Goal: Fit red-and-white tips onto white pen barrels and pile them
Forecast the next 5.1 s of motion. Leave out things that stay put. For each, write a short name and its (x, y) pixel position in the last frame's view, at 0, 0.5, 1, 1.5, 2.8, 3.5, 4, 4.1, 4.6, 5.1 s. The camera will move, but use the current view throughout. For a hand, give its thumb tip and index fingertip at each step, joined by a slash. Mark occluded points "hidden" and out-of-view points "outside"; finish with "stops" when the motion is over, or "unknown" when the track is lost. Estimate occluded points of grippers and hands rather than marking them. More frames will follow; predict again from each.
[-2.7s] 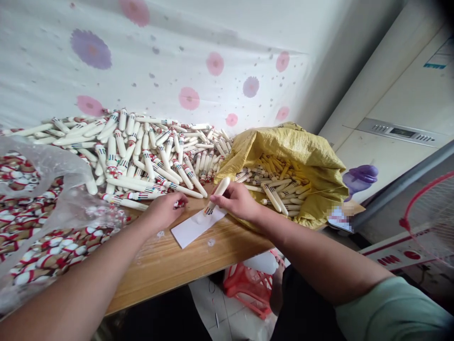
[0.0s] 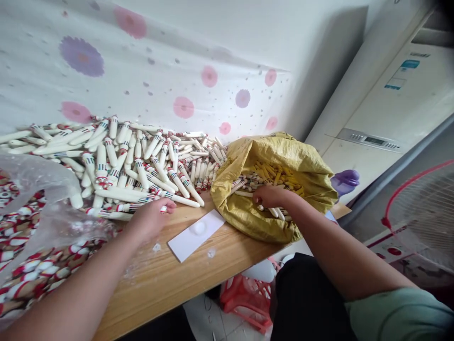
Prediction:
handful of red-and-white tips: (166, 207) (164, 209) (170, 214) (169, 218) (173, 210) (168, 209) (168, 210) (170, 210) (176, 214) (178, 215)
white striped pen barrel: hidden (272, 207) (248, 193) (209, 212) (217, 192) (150, 127) stops
white striped pen barrel: hidden hidden hidden hidden hidden hidden hidden (269, 208) (217, 212) (212, 209)
left hand: (169, 215)/(174, 210) (173, 211)/(173, 210) (173, 221)/(176, 216) (174, 221)/(173, 221) (190, 213)/(185, 213) (182, 202)/(178, 204) (183, 206)/(178, 209) (184, 206)/(179, 212) (188, 208)/(178, 220) (190, 211)/(180, 222)
right hand: (264, 203)/(255, 203) (268, 200)/(262, 202) (238, 201)/(237, 199) (201, 220)/(205, 221) (194, 193)/(205, 198) (263, 194)/(256, 198) (269, 204)/(258, 199) (268, 204)/(257, 204) (207, 218)/(207, 217) (203, 213)/(207, 217)

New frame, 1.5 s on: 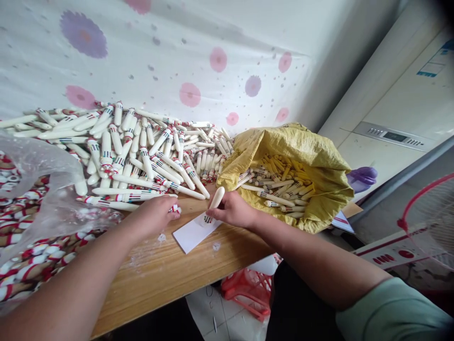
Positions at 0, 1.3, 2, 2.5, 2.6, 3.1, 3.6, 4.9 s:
handful of red-and-white tips: (174, 208) (178, 201) (173, 199) (173, 200) (175, 200) (181, 205) (183, 206) (183, 210)
white striped pen barrel: (214, 204) (223, 184) (155, 113) stops
white striped pen barrel: hidden hidden hidden hidden (277, 203) (224, 204) (218, 201) (212, 178)
left hand: (178, 211)/(177, 211) (196, 205)/(190, 204) (187, 193)/(183, 194) (188, 196)/(183, 199) (189, 197)/(184, 203) (193, 199)/(183, 211) (196, 202)/(185, 213) (195, 199)/(192, 208)
right hand: (207, 212)/(210, 213) (200, 184)/(211, 190) (271, 188)/(264, 191) (277, 199)/(265, 193) (276, 199)/(264, 198) (214, 210)/(214, 209) (208, 205)/(213, 209) (194, 172)/(203, 180)

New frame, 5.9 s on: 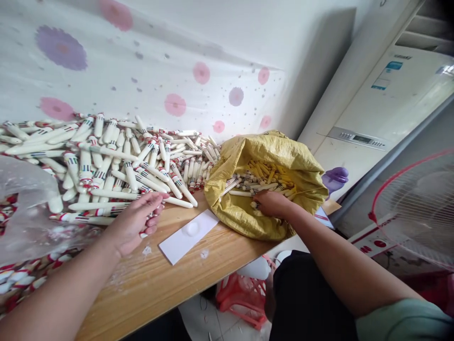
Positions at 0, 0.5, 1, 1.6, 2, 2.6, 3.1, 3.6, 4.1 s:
handful of red-and-white tips: (150, 220) (160, 210) (166, 212) (167, 217) (174, 221) (174, 225) (169, 209) (170, 227) (172, 251)
white striped pen barrel: (256, 205) (244, 208) (210, 198) (210, 200) (213, 193) (205, 201) (190, 181) hidden hidden
left hand: (168, 197)/(167, 201) (176, 209)/(169, 214) (179, 212)/(177, 211) (181, 218)/(176, 218) (186, 225)/(178, 223) (188, 228)/(172, 232) (183, 214)/(175, 210) (173, 242)/(181, 233) (175, 269)/(186, 261)
right hand: (259, 205)/(255, 201) (243, 192)/(226, 181) (196, 214)/(200, 216) (195, 213)/(200, 214) (200, 197)/(203, 204) (185, 210)/(193, 214) (184, 166)/(191, 169) (125, 190)/(124, 185) (98, 232)/(94, 201)

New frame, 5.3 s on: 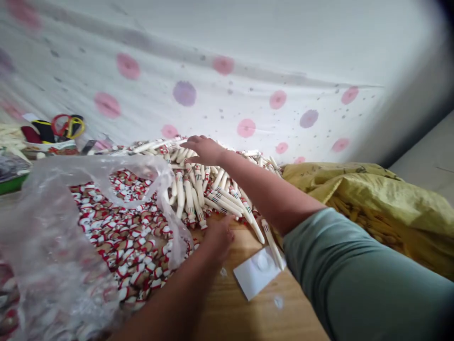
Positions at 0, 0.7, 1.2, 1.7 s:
left hand: (233, 232)/(234, 219) (228, 225)/(231, 223) (226, 228)/(231, 220) (217, 220)/(219, 211)
right hand: (192, 162)/(184, 149) (261, 233)/(256, 224) (239, 180)/(233, 178) (224, 186)/(216, 185)

